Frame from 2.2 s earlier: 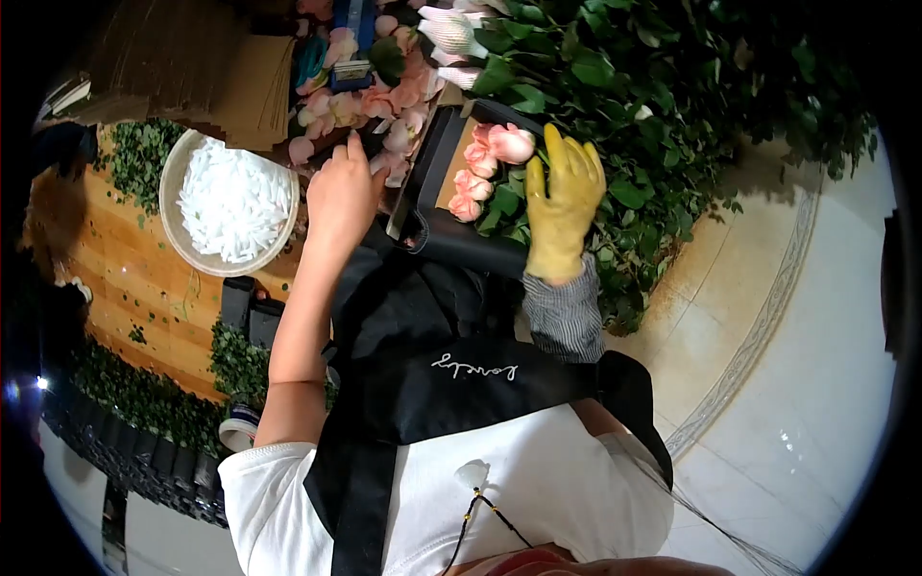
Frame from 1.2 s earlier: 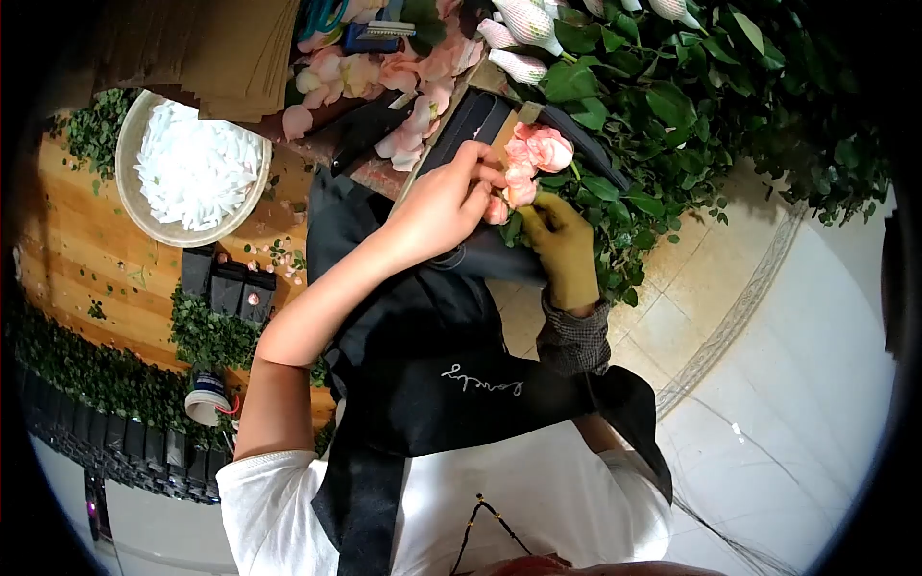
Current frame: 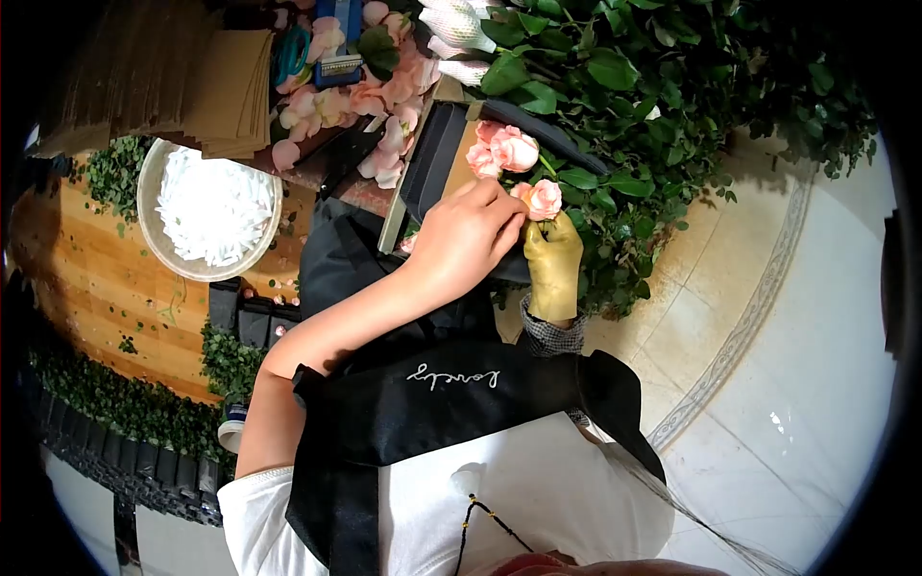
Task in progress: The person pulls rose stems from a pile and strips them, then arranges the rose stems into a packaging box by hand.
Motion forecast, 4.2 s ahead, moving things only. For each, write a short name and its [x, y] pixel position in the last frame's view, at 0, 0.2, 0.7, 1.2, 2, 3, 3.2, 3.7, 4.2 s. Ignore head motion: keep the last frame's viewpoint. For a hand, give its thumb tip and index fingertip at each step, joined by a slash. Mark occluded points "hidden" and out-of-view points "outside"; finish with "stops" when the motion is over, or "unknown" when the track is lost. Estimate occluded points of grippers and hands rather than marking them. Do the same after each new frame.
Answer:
pink rose with leafy stem: [542, 200] [543, 199] [540, 202] [539, 200] [532, 202] [519, 208] [517, 209] [519, 213] [519, 217]
left hand: [518, 219]/[517, 208] [515, 219]/[511, 212] [519, 219]/[510, 206] [511, 208]/[503, 200] [511, 204]/[509, 188] [402, 169]/[382, 155] [463, 196]/[460, 188] [507, 195]/[511, 184] [521, 195]/[527, 185]
right hand: [525, 209]/[528, 192] [525, 210]/[530, 194] [519, 214]/[533, 198] [518, 214]/[533, 203] [516, 213]/[527, 199] [514, 226]/[524, 207] [511, 226]/[521, 207] [513, 222]/[525, 197] [514, 219]/[524, 198]

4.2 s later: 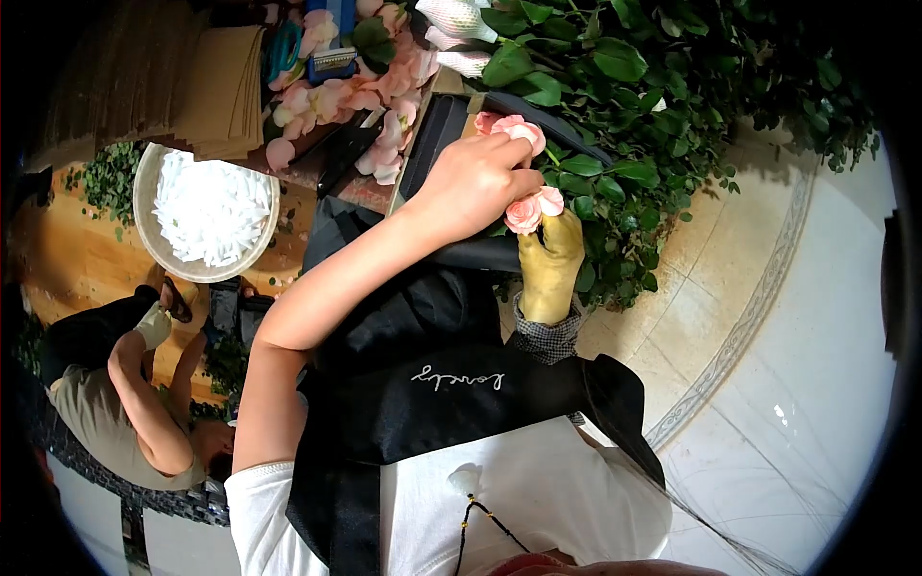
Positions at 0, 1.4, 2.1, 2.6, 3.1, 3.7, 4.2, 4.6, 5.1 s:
left hand: [526, 191]/[532, 181] [523, 194]/[537, 186] [372, 167]/[356, 165] [499, 226]/[510, 199] [491, 222]/[500, 202] [497, 217]/[498, 202] [493, 217]/[497, 203] [499, 220]/[499, 207] [497, 225]/[506, 212]

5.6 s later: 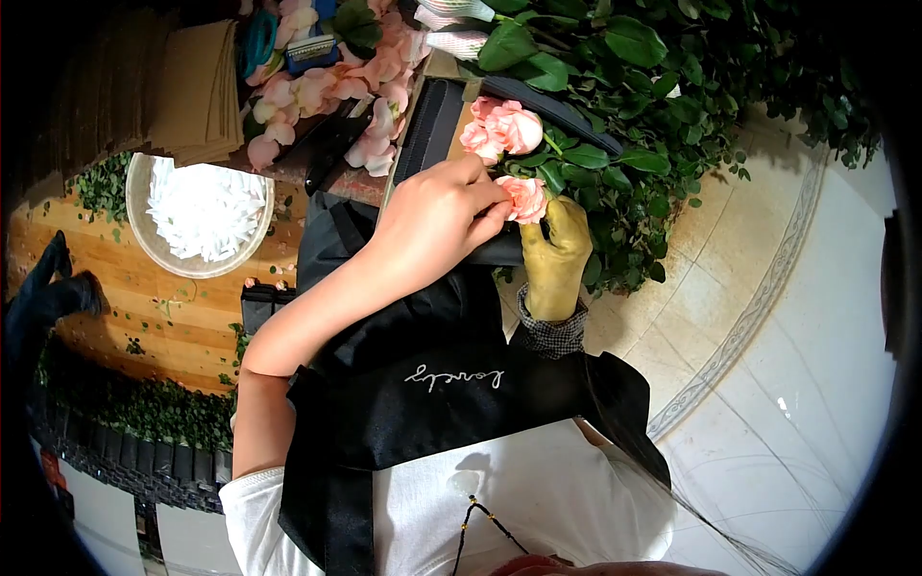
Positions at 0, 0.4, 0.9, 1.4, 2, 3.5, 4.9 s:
pink rose with leafy stem: [524, 199] [528, 201] [526, 197] [519, 197] [518, 196] [491, 200] [491, 200]
left hand: [500, 212]/[499, 198] [507, 208]/[503, 192] [501, 189]/[497, 183] [492, 194]/[502, 176] [456, 133]/[445, 137] [293, 276]/[291, 279] [409, 202]/[403, 196]
right hand: [518, 209]/[531, 185] [520, 206]/[531, 184] [521, 210]/[532, 185] [521, 208]/[533, 185] [520, 209]/[533, 182] [762, 193]/[785, 167] [760, 96]/[766, 79]

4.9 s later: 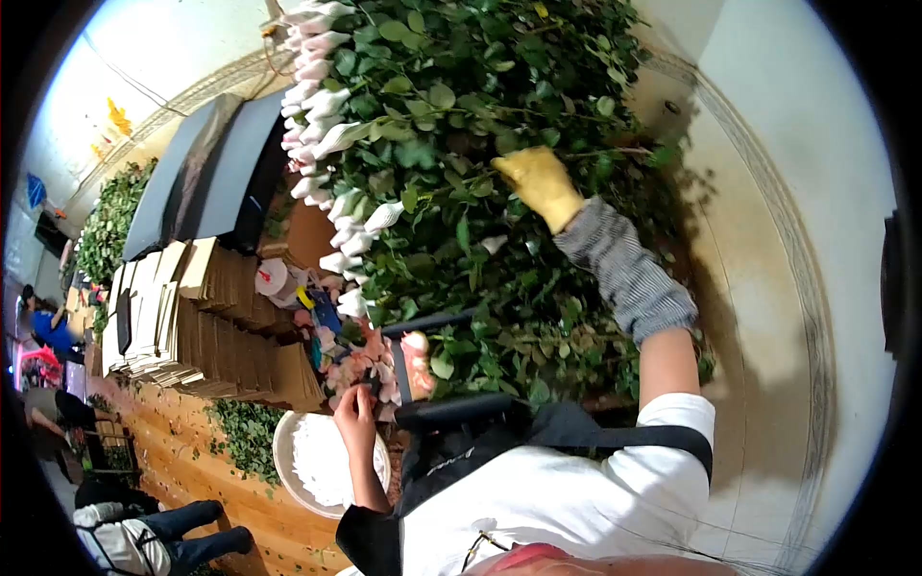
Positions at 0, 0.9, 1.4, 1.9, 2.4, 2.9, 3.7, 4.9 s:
pink rose with long leafy stem: [337, 138] [306, 189] [346, 347] [328, 395] [350, 382] [356, 418] [439, 361] [439, 361]
white mesh bud sleeve: [337, 138] [303, 190] [334, 357] [317, 409] [341, 394] [345, 428] hidden hidden
left hand: [362, 387]/[368, 389] [356, 396]/[360, 394] [346, 372]/[344, 355] [338, 419]/[348, 412] [287, 500]/[295, 506] [314, 435]/[334, 414] [404, 392]/[373, 362] [415, 377]/[395, 359]
right hand: [509, 178]/[498, 167] [436, 162]/[423, 152] [468, 317]/[432, 312] [440, 386]/[407, 381] [454, 369]/[432, 363] [459, 390]/[431, 385] [518, 367]/[506, 353] [442, 379]/[428, 361]

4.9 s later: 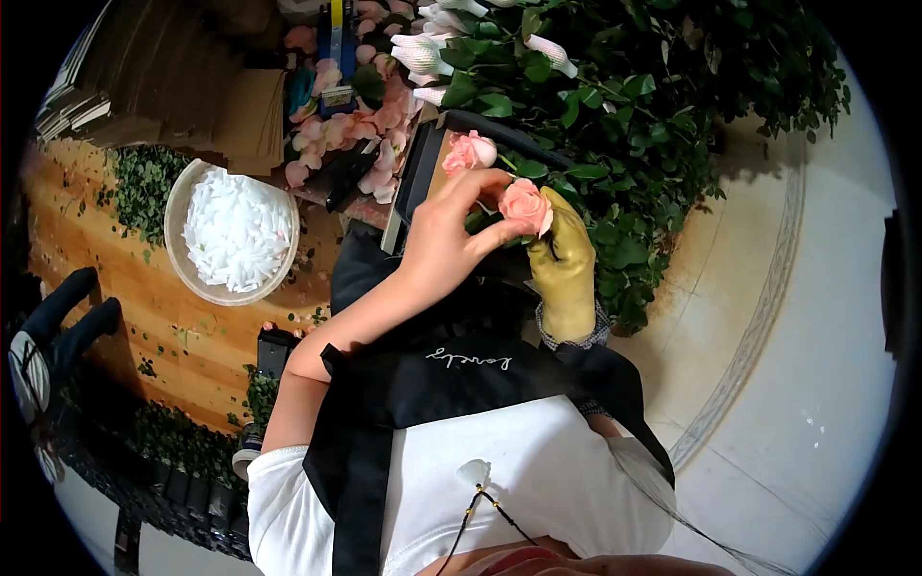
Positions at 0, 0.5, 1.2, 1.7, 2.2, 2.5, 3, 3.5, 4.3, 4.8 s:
small pink rose with stem: hidden hidden hidden [449, 220] [448, 218] [456, 205] [463, 212] [477, 210] stops
pink rose with long leafy stem: [524, 206] [518, 235] [499, 195] [503, 207] [489, 193] [474, 182] stops
left hand: [523, 227]/[504, 184] [456, 176]/[454, 171] [481, 213]/[479, 169] [485, 276]/[460, 232] [469, 262]/[461, 234] [469, 273]/[464, 238] [443, 219]/[442, 196] [471, 224]/[460, 184] [461, 211]/[456, 198] [470, 221]/[468, 210]
right hand: [526, 234]/[529, 205] [515, 251]/[520, 219] [562, 243]/[562, 215] [545, 237]/[543, 213] [488, 226]/[493, 221] [475, 222]/[480, 217] [486, 238]/[478, 204] [488, 236]/[481, 206] [493, 228]/[488, 201] [494, 226]/[489, 199]

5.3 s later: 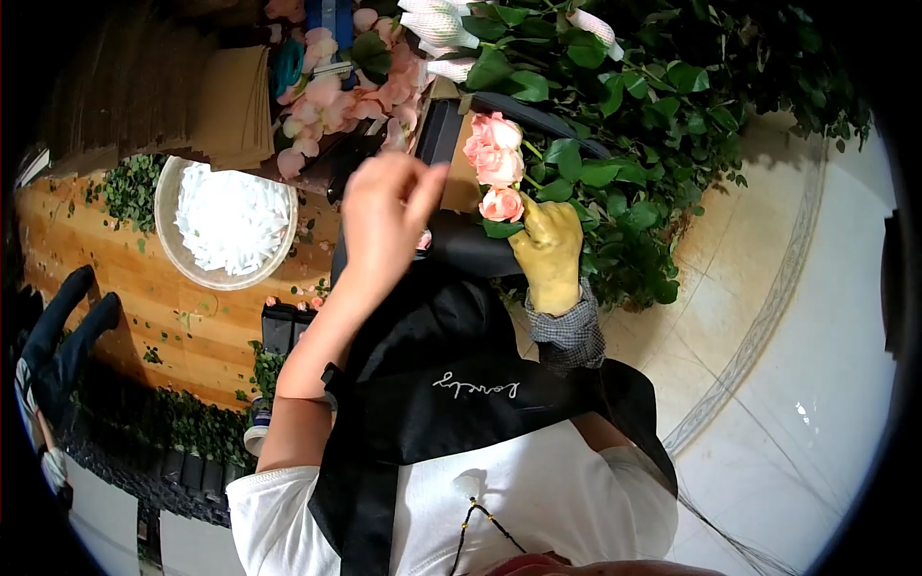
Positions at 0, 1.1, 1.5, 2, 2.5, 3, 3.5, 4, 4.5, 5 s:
small pink rose with stem: [501, 203] [506, 208] [500, 203] [457, 194] [459, 207] [458, 206] [454, 201] [456, 208] stops
pink rose with long leafy stem: [498, 166] [498, 166] [498, 166] [498, 166] [480, 192] [467, 189] [463, 186] [462, 189] [470, 189] [470, 189]
large pink rose with stem: [500, 134] [500, 134] [500, 134] [500, 134] [500, 134] [490, 143] [486, 144] [519, 135] [496, 130] [487, 128]
left hand: [442, 174]/[425, 179] [492, 193]/[517, 182] [454, 158]/[439, 156] [485, 246]/[476, 223] [497, 257]/[481, 234] [497, 244]/[484, 216] [500, 222]/[489, 195] [497, 225]/[485, 201] [461, 177]/[442, 142] [472, 193]/[450, 122]
right hand: [517, 228]/[516, 195] [515, 228]/[509, 198] [512, 227]/[505, 196] [493, 218]/[487, 206] [497, 202]/[514, 207] [501, 182]/[510, 176] [499, 185]/[502, 170] [508, 163]/[524, 160] [494, 177]/[515, 154] [491, 169]/[509, 150]

